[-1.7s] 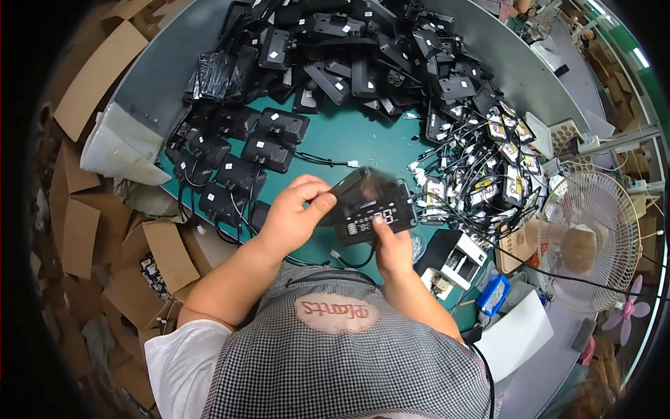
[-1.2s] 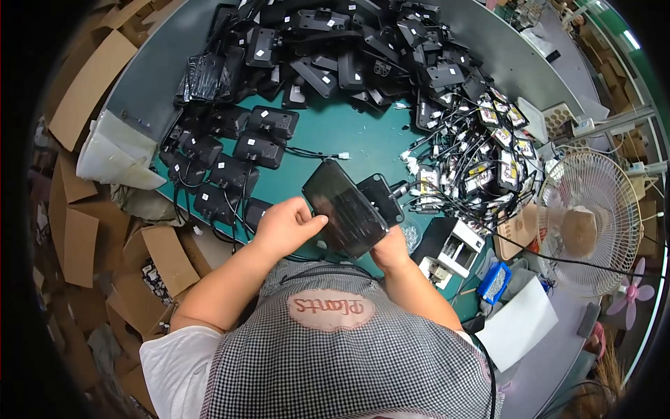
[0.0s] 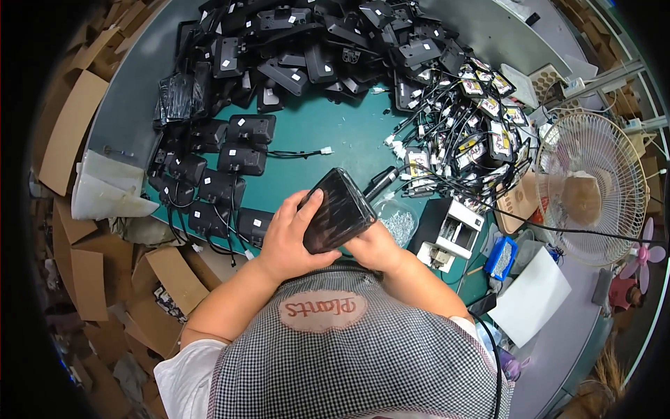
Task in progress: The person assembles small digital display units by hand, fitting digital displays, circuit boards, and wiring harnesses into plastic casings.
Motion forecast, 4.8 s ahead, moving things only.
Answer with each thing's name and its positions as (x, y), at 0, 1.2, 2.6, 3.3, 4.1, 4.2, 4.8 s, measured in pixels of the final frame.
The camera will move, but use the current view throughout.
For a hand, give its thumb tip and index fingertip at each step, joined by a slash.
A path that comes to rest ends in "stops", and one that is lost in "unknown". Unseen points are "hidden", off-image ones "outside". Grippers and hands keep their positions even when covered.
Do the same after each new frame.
digital display module with cables: (340, 214) (319, 196) (290, 188) (312, 172) (317, 169) (317, 170) hidden
tinted plastic front cover: (337, 211) (315, 180) (289, 187) (309, 171) (311, 167) (311, 168) (325, 200)
black plastic back casing: hidden hidden hidden (323, 124) (329, 167) (329, 168) (340, 201)
left hand: (332, 254)/(320, 191) (281, 208)/(278, 200) (296, 216)/(269, 173) (310, 202)/(287, 150) (321, 203)/(294, 159) (321, 204)/(295, 162) (322, 241)/(308, 179)
right hand: (335, 236)/(325, 217) (357, 203)/(352, 198) (299, 121)/(301, 86) (348, 106)/(348, 106) (328, 200)/(331, 187) (329, 199)/(330, 186) (340, 220)/(349, 172)

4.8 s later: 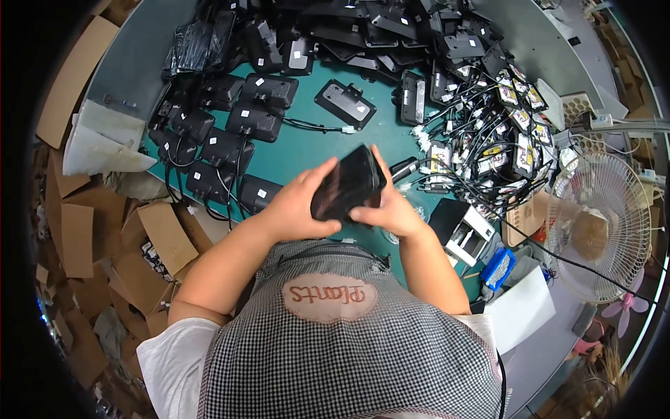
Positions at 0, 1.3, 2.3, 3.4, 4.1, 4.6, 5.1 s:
black plastic back casing: (361, 189) (345, 202) (277, 164) (285, 165) stops
digital display module with cables: hidden hidden hidden hidden (478, 157) (546, 159) (376, 138)
left hand: (334, 227)/(330, 159) (334, 221)/(321, 205) (291, 191)/(286, 169) (284, 199)/(282, 170) (285, 196)/(283, 168) (333, 165)/(334, 141) (364, 160)/(363, 154)
right hand: (360, 211)/(374, 157) (366, 154)/(372, 168) (300, 171)/(293, 157) (422, 157)/(445, 145) (490, 153)/(490, 146) (558, 187)/(568, 183) (385, 210)/(391, 188)

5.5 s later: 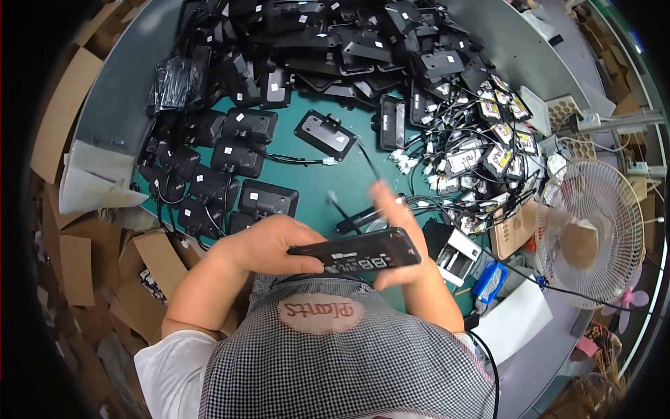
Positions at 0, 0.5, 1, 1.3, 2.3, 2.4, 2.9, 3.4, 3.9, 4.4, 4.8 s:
black plastic back casing: (326, 134) (332, 139) (332, 146) (333, 157) stops
digital display module with cables: (356, 252) (379, 219) (378, 208) (365, 209) (368, 192) (368, 195) (358, 206) (351, 233) (346, 253) stops
tinted plastic front cover: hidden hidden hidden hidden (209, 65) (207, 63) (301, 155) (344, 228) (339, 251) stops
left hand: (317, 267)/(324, 251) (335, 138)/(335, 114) (322, 168)/(327, 158) (323, 186)/(327, 173) (221, 84)/(190, 69) (223, 85)/(190, 65) (287, 164)/(292, 151) (335, 277)/(330, 204) (325, 286)/(329, 232) (329, 286)/(330, 232) (327, 289)/(339, 229)
right hand: (373, 284)/(385, 202) (396, 229)/(390, 203) (395, 216)/(390, 193) (382, 213)/(378, 193) (382, 200)/(379, 183) (381, 204)/(376, 185) (364, 215)/(360, 205) (342, 256)/(337, 238) (335, 281)/(329, 254) (333, 279)/(326, 256) (346, 272)/(336, 258)

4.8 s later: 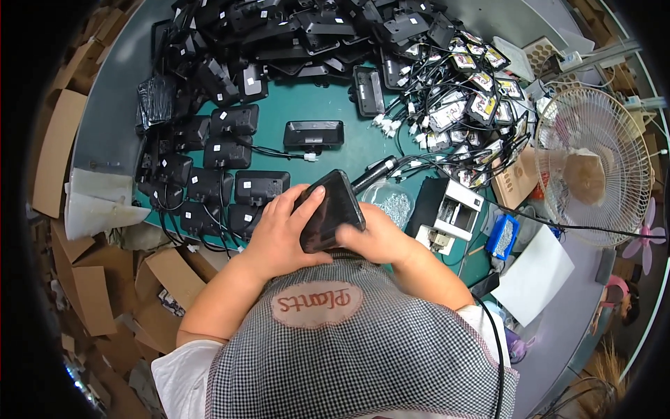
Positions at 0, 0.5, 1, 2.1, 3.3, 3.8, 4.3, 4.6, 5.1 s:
black plastic back casing: (314, 134) (314, 134) (314, 134) (314, 134) (330, 129) (346, 137) (352, 147) (326, 137) (332, 160)
digital display module with cables: (333, 213) (321, 194) (318, 189) (321, 133) hidden hidden hidden hidden hidden
tinted plastic front cover: (330, 211) (318, 187) (314, 173) (319, 129) (326, 127) (342, 140) (349, 147) (326, 132) hidden
left hand: (325, 258)/(322, 189) (268, 209)/(276, 188) (281, 201)/(279, 191) (305, 155)/(313, 114) (320, 156)/(309, 116) (342, 188)/(325, 132) (332, 189)/(327, 141) (314, 168)/(301, 154) (329, 202)/(317, 186)
right hand: (335, 230)/(325, 220) (360, 192)/(354, 189) (354, 192)/(350, 191) (324, 157)/(326, 161) (334, 146)/(351, 127) (350, 135)/(361, 100) (384, 114)/(366, 108) (380, 123)/(362, 118) (345, 147)/(348, 132)

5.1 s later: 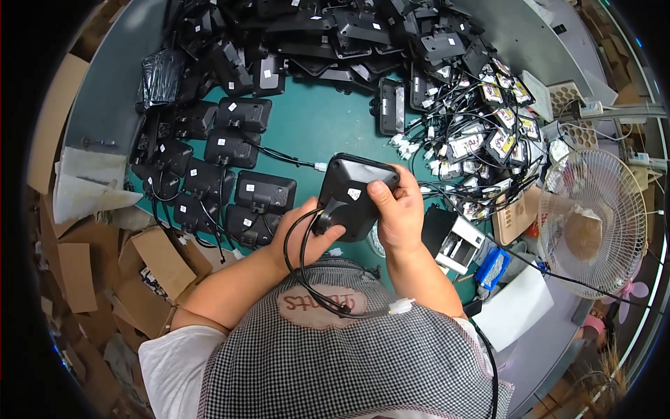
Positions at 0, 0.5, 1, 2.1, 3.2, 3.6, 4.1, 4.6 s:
black plastic back casing: (356, 196) (356, 162) (336, 165) (283, 161) stops
digital display module with cables: hidden hidden hidden hidden (526, 152) (355, 160) (339, 182) (368, 163)
black cable with white connector: (290, 159) (290, 159) (239, 128) hidden hidden hidden hidden hidden
left hand: (341, 229)/(330, 210) (297, 189)/(298, 169) (238, 145)/(239, 137) (214, 175)/(227, 176) (279, 171)/(287, 170) (337, 187)/(345, 167) (251, 119)/(247, 114) (174, 89)/(159, 77)
right hand: (371, 184)/(374, 163) (364, 177)/(366, 161) (355, 170)/(344, 159) (393, 130)/(398, 123) (525, 181)/(529, 178) (352, 238)/(373, 200) (362, 190)/(352, 170) (389, 168)/(385, 151)

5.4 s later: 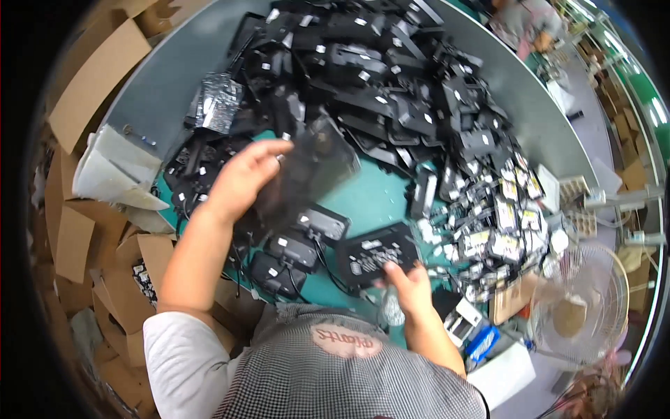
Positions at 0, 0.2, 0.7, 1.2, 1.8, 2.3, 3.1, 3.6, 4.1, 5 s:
digital display module with cables: (377, 256) (371, 262) (376, 297) (375, 299) (360, 276) (357, 298) (388, 253) (406, 266) (390, 262) hidden
tinted plastic front cover: (307, 173) (367, 258) (374, 295) (373, 296) (362, 261) (357, 295) (386, 251) (406, 262) (386, 258) (378, 255)
black plastic back casing: (423, 194) (423, 194) (423, 194) (423, 194) (423, 194) (423, 194) (417, 200) (415, 281) (401, 269) (394, 268)
left hand: (275, 162)/(286, 148) (348, 291)/(349, 232) (349, 322)/(366, 278) (354, 329)/(369, 278) (315, 279)/(321, 269) (333, 330)/(360, 284) (364, 287)/(380, 222) (382, 303)/(396, 237) (378, 307)/(369, 244) (379, 299)/(359, 243)
right hand: (387, 263)/(382, 258) (368, 282)/(363, 273) (370, 320)/(371, 299) (383, 315)/(375, 302) (407, 288)/(411, 271) (387, 282)/(387, 271) (430, 227)/(432, 222) (409, 289)/(410, 279) (407, 290)/(425, 278) (395, 293)/(395, 287)

